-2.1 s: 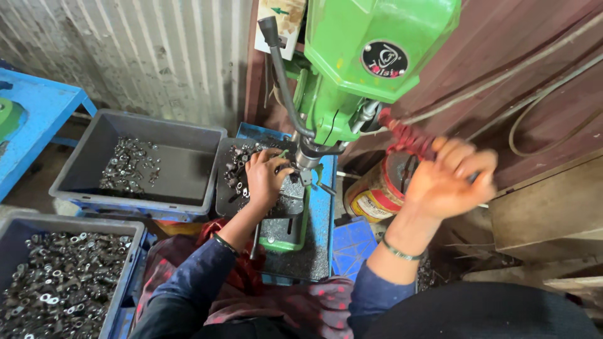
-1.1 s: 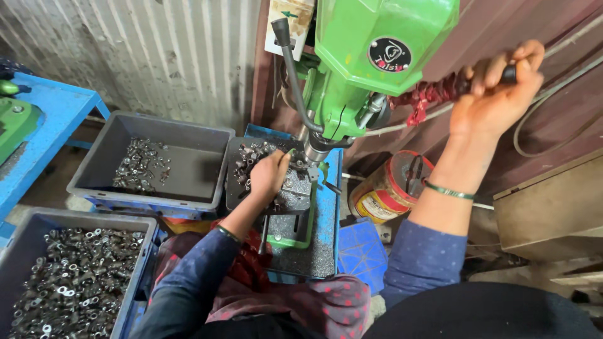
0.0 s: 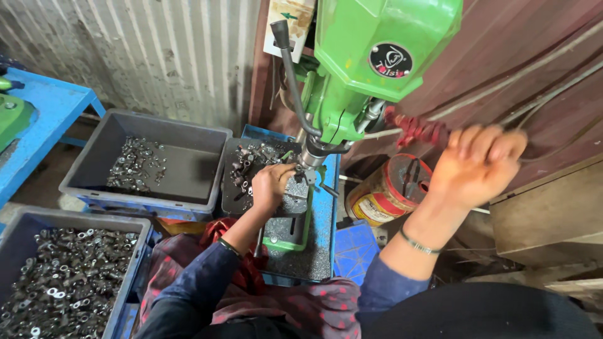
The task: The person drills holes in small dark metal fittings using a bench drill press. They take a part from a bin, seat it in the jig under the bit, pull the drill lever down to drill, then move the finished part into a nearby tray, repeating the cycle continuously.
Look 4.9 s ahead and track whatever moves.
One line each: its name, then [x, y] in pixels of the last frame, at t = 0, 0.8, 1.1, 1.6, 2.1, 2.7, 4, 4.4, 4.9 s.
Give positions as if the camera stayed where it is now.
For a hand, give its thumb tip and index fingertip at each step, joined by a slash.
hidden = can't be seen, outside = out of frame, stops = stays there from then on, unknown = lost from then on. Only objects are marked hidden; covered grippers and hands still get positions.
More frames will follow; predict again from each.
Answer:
drill press feed lever wrapped in red cloth: [441, 136] [430, 146] [453, 93] [451, 97] [450, 98] [421, 150] [448, 96] [447, 98] [445, 115]
small dark metal fitting: [300, 170] [297, 170] [253, 152] hidden hidden hidden hidden hidden hidden
small dark metal fitting: hidden hidden hidden hidden hidden hidden [283, 167] [297, 172] [299, 173]
left hand: [294, 172]/[292, 165] [294, 172]/[292, 167] [251, 154]/[255, 149] [254, 163]/[249, 154] [295, 175]/[288, 166] [299, 172]/[288, 156] [284, 170]/[280, 168] [294, 177]/[290, 168] [297, 180]/[293, 169]
right hand: [508, 149]/[494, 159] [493, 171]/[478, 173] [529, 71]/[505, 86] [534, 78]/[505, 93] [532, 80]/[503, 95] [481, 181]/[459, 185] [534, 78]/[500, 86] [534, 83]/[500, 91] [526, 116]/[494, 123]

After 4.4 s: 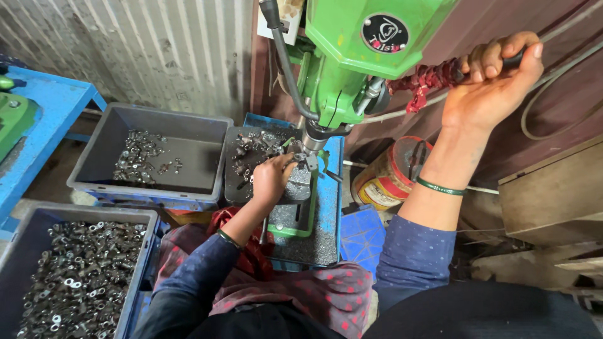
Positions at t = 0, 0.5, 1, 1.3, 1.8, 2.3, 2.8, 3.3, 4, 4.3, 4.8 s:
drill press feed lever wrapped in red cloth: [450, 73] [449, 91] [417, 138] [416, 138] [439, 109] [453, 74] [454, 69] [457, 69] [452, 71] stops
small dark metal fitting: [299, 158] [301, 159] [300, 156] [299, 155] [299, 155] [299, 157] [269, 155] hidden hidden hidden hidden
left hand: [296, 164]/[291, 154] [299, 166]/[294, 155] [296, 159]/[294, 149] [296, 159]/[293, 150] [297, 161]/[294, 152] [292, 162]/[291, 155] [262, 157]/[268, 154] [247, 149]/[234, 146] [296, 163]/[290, 150] [295, 164]/[287, 152] [297, 164]/[289, 155]
right hand: [543, 51]/[507, 63] [535, 87]/[500, 97] [472, 173]/[453, 177] [466, 178]/[447, 180] [518, 122]/[487, 126] [543, 52]/[510, 66] [547, 40]/[512, 58] stops

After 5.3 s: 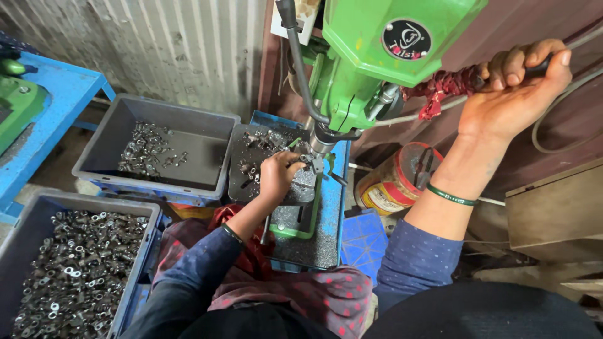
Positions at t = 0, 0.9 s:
drill press feed lever wrapped in red cloth: [467, 80] [428, 144]
right hand: [570, 59]/[529, 72] [482, 191]/[457, 191]

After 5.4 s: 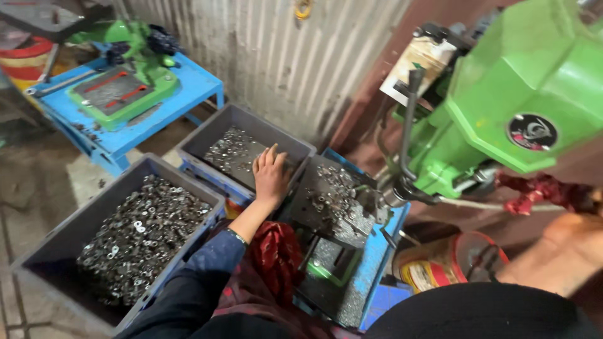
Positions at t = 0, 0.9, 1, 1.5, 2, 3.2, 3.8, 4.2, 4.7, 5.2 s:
drill press feed lever wrapped in red cloth: [569, 196] [577, 201] [574, 201] [573, 200] [574, 200] [561, 222] [579, 195] [576, 196] [554, 229] [514, 246]
small dark metal fitting: hidden [318, 186] [334, 195] [367, 207] [370, 207] hidden hidden hidden hidden hidden
small dark metal fitting: hidden hidden hidden hidden hidden [350, 196] [363, 207] [366, 209] [369, 208] [371, 208]
left hand: [291, 167]/[285, 150] [322, 188]/[320, 177] [340, 198]/[337, 188] [373, 211]/[368, 202] [370, 212]/[366, 205] [348, 195]/[344, 196] [359, 207]/[358, 202] [358, 210]/[359, 204] [357, 218]/[366, 200] [354, 213]/[367, 198]
right hand: outside outside outside outside outside outside outside outside outside [570, 317]/[540, 305]

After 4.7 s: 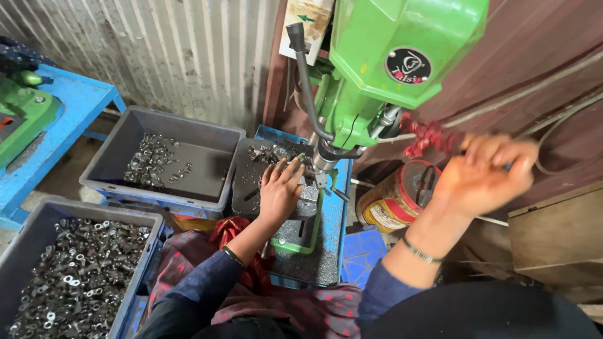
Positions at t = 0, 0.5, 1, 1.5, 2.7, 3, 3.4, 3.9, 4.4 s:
drill press feed lever wrapped in red cloth: [454, 142] [429, 168] [434, 166] [470, 101] [472, 104] [470, 105] [467, 107] [432, 167] [431, 169]
left hand: [299, 186]/[302, 166] [295, 182]/[302, 164] [286, 171]/[287, 161] [254, 159]/[249, 151] [300, 180]/[291, 174] [307, 175]/[298, 170] [310, 178]/[299, 174] [311, 177]/[303, 170] [286, 169]/[277, 165]
right hand: [533, 162]/[498, 165] [480, 213]/[458, 210] [492, 205]/[470, 202] [571, 86]/[529, 89] [570, 92]/[526, 99] [568, 92]/[525, 98] [568, 91]/[528, 95] [493, 207]/[468, 207] [484, 212]/[462, 210]

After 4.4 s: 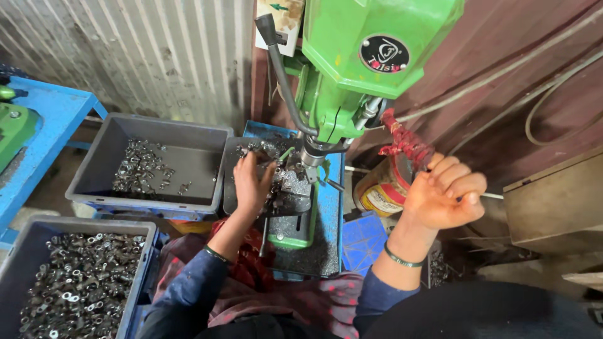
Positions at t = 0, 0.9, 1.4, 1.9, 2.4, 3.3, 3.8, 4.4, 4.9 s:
drill press feed lever wrapped in red cloth: [420, 154] [454, 89] [439, 129] [419, 155] [451, 107] [453, 97] [451, 103] [444, 122] [443, 124]
small dark metal fitting: hidden hidden hidden hidden hidden [284, 167] [299, 169] stops
left hand: [275, 165]/[266, 161] [291, 178]/[289, 168] [295, 185]/[290, 160] [285, 183]/[287, 159] [286, 169]/[285, 165] [286, 172]/[285, 162] [300, 173]/[289, 165] [301, 175]/[292, 172] [300, 169]/[292, 162]
right hand: [476, 194]/[454, 194] [554, 70]/[512, 79] [517, 149]/[484, 154] [471, 197]/[451, 196] [543, 104]/[501, 113] [553, 88]/[508, 98] [543, 99]/[503, 109] [529, 135]/[492, 140] [525, 137]/[491, 142]

